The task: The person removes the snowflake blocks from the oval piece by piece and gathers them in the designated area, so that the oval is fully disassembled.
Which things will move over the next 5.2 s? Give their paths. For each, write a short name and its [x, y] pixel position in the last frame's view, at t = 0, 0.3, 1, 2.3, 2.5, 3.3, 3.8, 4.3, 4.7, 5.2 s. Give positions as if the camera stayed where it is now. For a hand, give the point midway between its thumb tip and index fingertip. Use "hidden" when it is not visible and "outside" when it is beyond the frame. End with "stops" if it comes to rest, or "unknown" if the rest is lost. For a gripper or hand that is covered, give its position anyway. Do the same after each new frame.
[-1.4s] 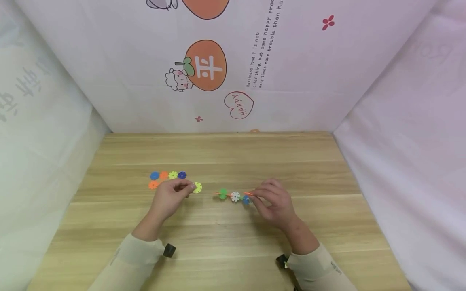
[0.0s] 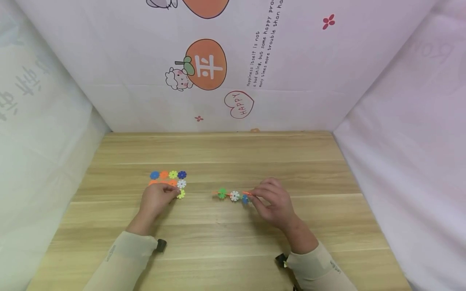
orange snowflake block: [248, 193] [247, 193] [248, 195] [235, 199] [234, 199] [233, 196] [231, 197] [207, 179] [200, 180] [185, 181]
green snowflake block: hidden hidden hidden hidden hidden [239, 200] [240, 199] [249, 196] stops
left hand: [182, 192] [182, 191] [185, 191] [237, 201] [238, 201] [236, 199] [234, 198] [210, 182] [202, 183] [185, 181]
right hand: [253, 196] [253, 196] [252, 197] [244, 200] [242, 200] [240, 200] [241, 201] [251, 197] stops

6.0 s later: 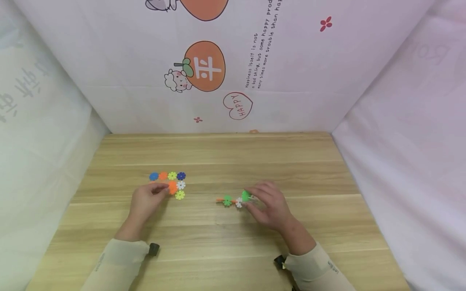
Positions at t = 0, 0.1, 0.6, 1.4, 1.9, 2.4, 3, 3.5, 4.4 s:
orange snowflake block: [173, 188] [171, 190] [170, 195] [168, 198] stops
green snowflake block: [246, 196] [246, 195] [245, 197] [244, 196] [242, 197] [237, 201] [233, 206] [231, 203] [208, 189]
left hand: [172, 188] [171, 189] [170, 192] [171, 189] [191, 188] [216, 198] [238, 213] [233, 209] [210, 196]
right hand: [249, 197] [248, 197] [248, 197] [246, 197] [245, 197] [238, 203] [234, 209] [235, 206] [249, 204]

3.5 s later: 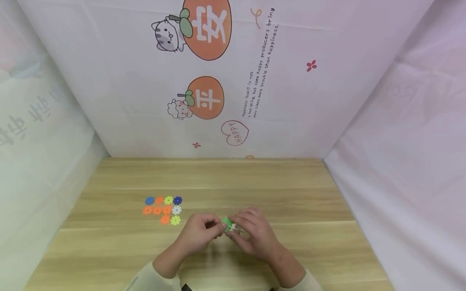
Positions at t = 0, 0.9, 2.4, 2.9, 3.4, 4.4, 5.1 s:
green snowflake block: [228, 223] [205, 209] [167, 209] [159, 214] [156, 216] stops
left hand: [230, 229] [207, 216] [168, 214] [159, 216] [154, 218] [154, 218] [174, 213]
right hand: [231, 226] [245, 224] stops

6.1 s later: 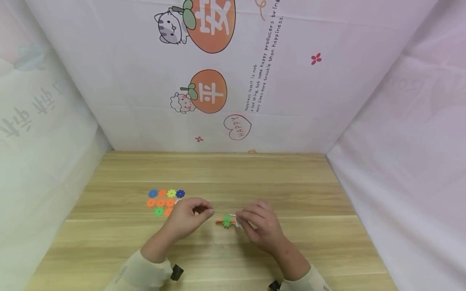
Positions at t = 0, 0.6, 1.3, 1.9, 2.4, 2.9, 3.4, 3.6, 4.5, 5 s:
white snowflake block: [234, 216] [232, 217] [230, 216] [228, 215] [227, 215] [209, 203] [195, 204] [188, 206] [162, 209] [151, 211]
left hand: [218, 212] [232, 220] [230, 219] [228, 217] [228, 217] [209, 206] [193, 206] [186, 207] [162, 210] [151, 213]

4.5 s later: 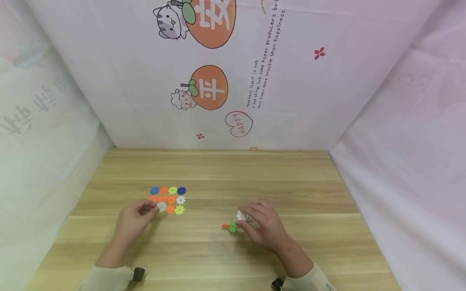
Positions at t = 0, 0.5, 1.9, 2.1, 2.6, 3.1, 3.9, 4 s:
white snowflake block: [162, 207] [151, 209] stops
left hand: [163, 207] [152, 210] [155, 206] [164, 203] [191, 205] [223, 215] [238, 221] [237, 221]
right hand: [242, 216] [241, 216] [241, 216] [240, 216] [239, 218] [238, 219] [234, 221] [234, 222]

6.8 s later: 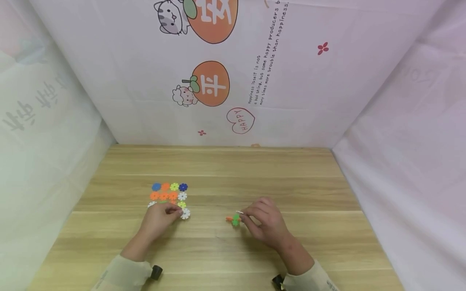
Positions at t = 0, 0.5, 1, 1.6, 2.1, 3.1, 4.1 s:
left hand: [186, 213] [181, 215] [180, 214] [190, 209] [207, 209] [231, 220] [230, 218]
right hand: [245, 215] [245, 215] [244, 216] [243, 216] [243, 214] [239, 219] [234, 221]

